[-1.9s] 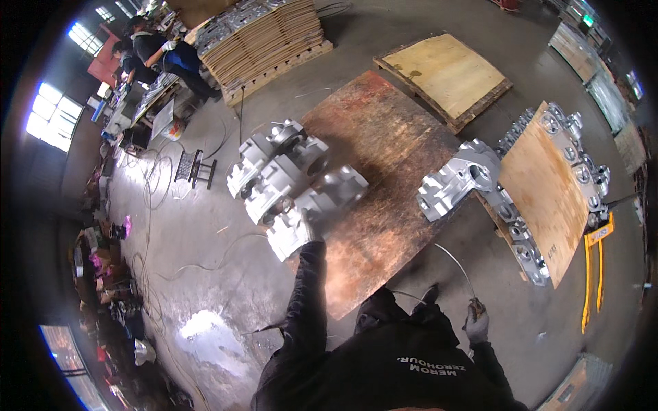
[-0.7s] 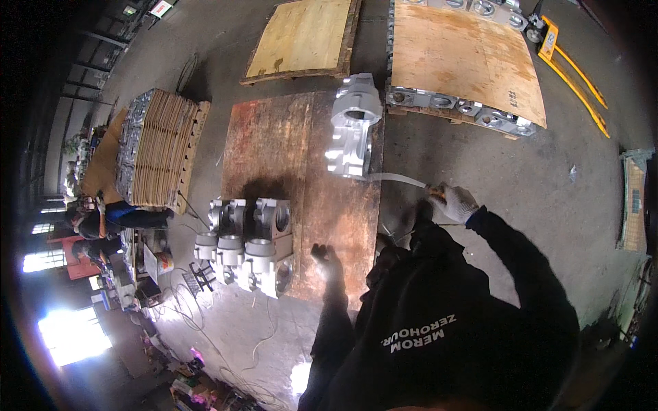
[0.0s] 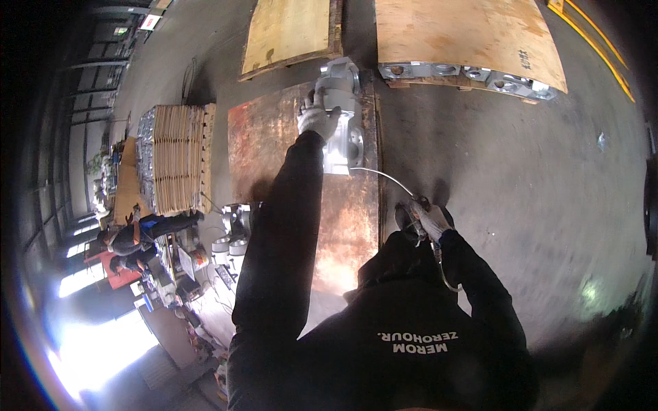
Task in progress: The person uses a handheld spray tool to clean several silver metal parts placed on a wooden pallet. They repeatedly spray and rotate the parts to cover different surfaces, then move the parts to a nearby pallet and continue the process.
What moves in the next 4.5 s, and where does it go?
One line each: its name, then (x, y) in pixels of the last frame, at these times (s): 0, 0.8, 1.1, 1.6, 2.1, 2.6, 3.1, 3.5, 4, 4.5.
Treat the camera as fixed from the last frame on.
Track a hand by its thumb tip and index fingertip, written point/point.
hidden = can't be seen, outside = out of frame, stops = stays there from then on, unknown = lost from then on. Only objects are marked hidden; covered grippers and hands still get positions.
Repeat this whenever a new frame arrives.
spray gun with long curved nozzle: (419, 203) (421, 213) (406, 205) (418, 188) (417, 184) (413, 174) (410, 165) (410, 169) (405, 167) (418, 174)
silver metal casting: (339, 115) (340, 117) (339, 120) (331, 121) (335, 119) (339, 118) (336, 119) stops
right hand: (413, 204)/(418, 214) (417, 210)/(417, 223) (403, 201)/(405, 215) (410, 190)/(410, 197) (414, 185)/(414, 189) (406, 171)/(407, 184) (406, 165)/(407, 177) (406, 166)/(406, 182) (404, 164)/(405, 180) (414, 169)/(415, 169)

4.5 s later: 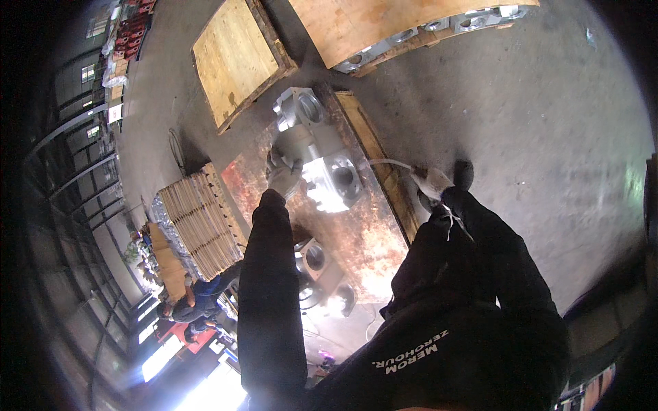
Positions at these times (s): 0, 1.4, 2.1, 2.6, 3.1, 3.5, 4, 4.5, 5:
spray gun with long curved nozzle: (418, 174) (383, 136) (408, 124) (386, 134) (388, 122) (367, 100) (371, 113) (360, 97) (388, 97)
left hand: (300, 161)/(269, 147) (309, 160)/(276, 146) (310, 157)/(278, 146) (283, 137)/(267, 140) (289, 141)/(277, 138) (290, 138)/(280, 135) (288, 142)/(278, 141) (289, 138)/(279, 138) (294, 142)/(281, 140)
right hand: (412, 172)/(414, 169) (374, 136)/(382, 151) (393, 130)/(400, 142) (377, 132)/(385, 149) (379, 120)/(389, 135) (361, 107)/(367, 106) (365, 109)/(377, 121) (355, 95)/(366, 108) (380, 96)/(388, 109)

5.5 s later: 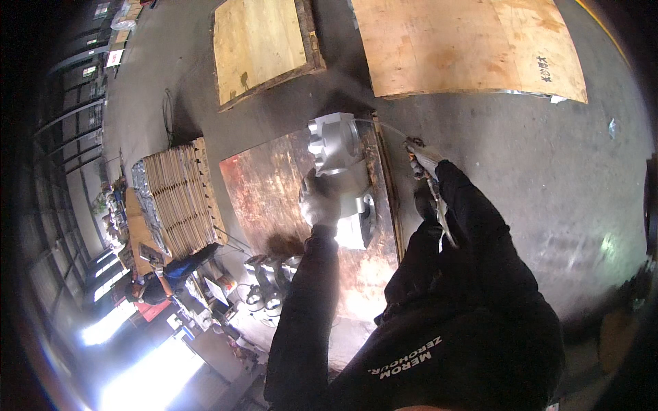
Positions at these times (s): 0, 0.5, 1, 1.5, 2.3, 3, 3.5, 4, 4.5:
spray gun with long curved nozzle: (412, 148) (436, 159) (432, 140) (410, 160) (407, 127) (484, 242) (449, 245) (445, 249) (450, 255)
silver metal casting: (340, 181) (337, 184) (341, 181) (339, 184) (331, 198) (358, 220) (361, 230) stops
left hand: (324, 179)/(314, 172) (324, 180)/(313, 174) (324, 177)/(311, 168) (330, 176)/(317, 165) (335, 191)/(339, 182) (342, 227)/(347, 223) (358, 266)/(331, 234) (361, 263)/(332, 232) (363, 262)/(333, 228)
right hand: (407, 142)/(412, 158) (430, 157)/(431, 156) (424, 141)/(424, 143) (413, 159)/(416, 158) (403, 142)/(405, 132) (484, 241)/(486, 244) (446, 249)/(446, 253) (439, 252)/(439, 257) (445, 259)/(444, 251)

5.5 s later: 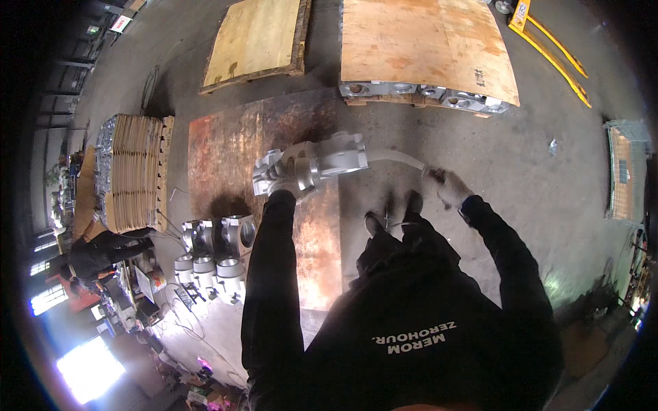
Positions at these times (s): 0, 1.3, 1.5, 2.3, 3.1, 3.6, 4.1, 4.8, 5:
spray gun with long curved nozzle: (434, 175) (430, 180) (419, 183) (418, 166) (418, 166) (448, 175) (414, 183) (393, 210) (389, 218)
silver metal casting: (309, 165) (318, 166) (318, 166) (320, 165) (315, 164) (309, 170) (303, 175) stops
left hand: (314, 191)/(289, 158) (304, 198)/(276, 167) (301, 202)/(276, 168) (303, 198)/(275, 166) (303, 197)/(279, 166) (278, 171)/(278, 174) (279, 168)/(280, 177) (277, 182)/(246, 173) (277, 181)/(246, 170)
right hand: (430, 172)/(428, 170) (427, 182)/(427, 193) (414, 179)/(415, 193) (416, 168)/(416, 165) (415, 169)/(411, 167) (441, 174)/(442, 185) (409, 190)/(406, 185) (393, 209)/(397, 217) (384, 220)/(386, 224)

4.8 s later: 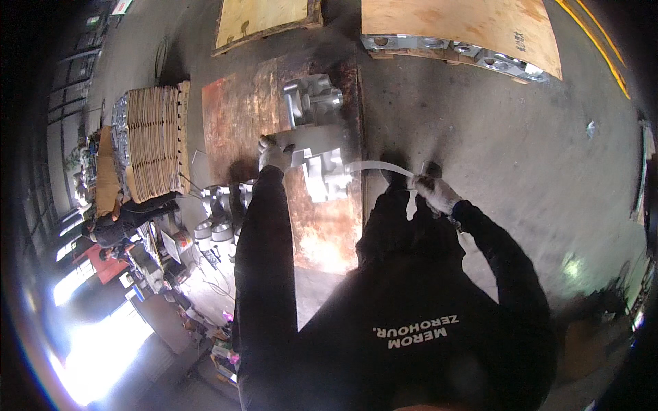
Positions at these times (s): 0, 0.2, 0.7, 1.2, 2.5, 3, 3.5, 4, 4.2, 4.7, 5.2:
spray gun with long curved nozzle: (419, 181) (415, 189) (413, 185) (407, 187) (421, 208) (419, 204) (407, 192) (417, 150) (417, 142) (410, 144) (405, 142)
left hand: (293, 145)/(259, 138) (293, 144)/(259, 133) (295, 135)/(265, 127) (297, 138)/(267, 127) (295, 133)/(267, 123) (293, 138)/(264, 125) (293, 138)/(264, 126) (292, 144)/(264, 132) (286, 149)/(257, 141) stops
right hand: (420, 180)/(423, 189) (409, 191)/(411, 195) (407, 183)/(411, 196) (403, 185)/(409, 199) (417, 212)/(417, 210) (419, 200)/(419, 201) (402, 196)/(404, 191) (412, 150)/(411, 149) (409, 148)/(409, 144) (404, 141)/(404, 153) (399, 140)/(404, 155)

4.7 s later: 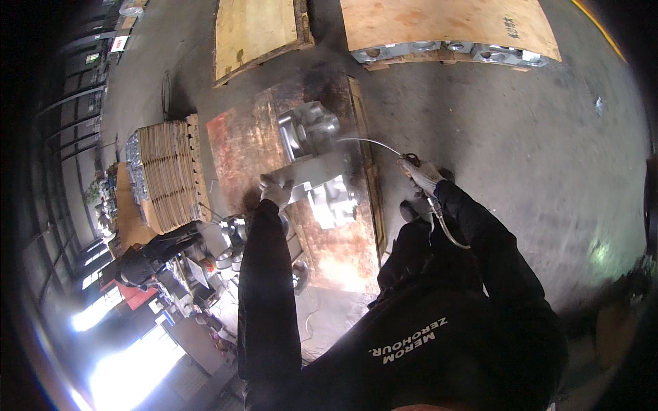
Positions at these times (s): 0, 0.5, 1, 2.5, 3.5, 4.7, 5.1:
spray gun with long curved nozzle: (408, 162) (403, 160) (398, 156) (423, 163) (459, 178) (400, 167) (398, 170)
silver metal casting: (314, 167) (315, 166) (312, 169) (310, 168) (327, 168) (323, 162) (323, 162)
left hand: (293, 182)/(264, 175) (294, 183)/(261, 176) (292, 185)/(259, 179) (281, 188)/(274, 197) (295, 194)/(307, 188) (300, 181)/(273, 148) (300, 179)/(273, 147)
right hand: (402, 160)/(404, 172) (397, 160)/(404, 174) (393, 157)/(400, 171) (417, 158)/(428, 168) (451, 179)/(454, 179) (394, 173)/(394, 172) (391, 171)/(391, 174)

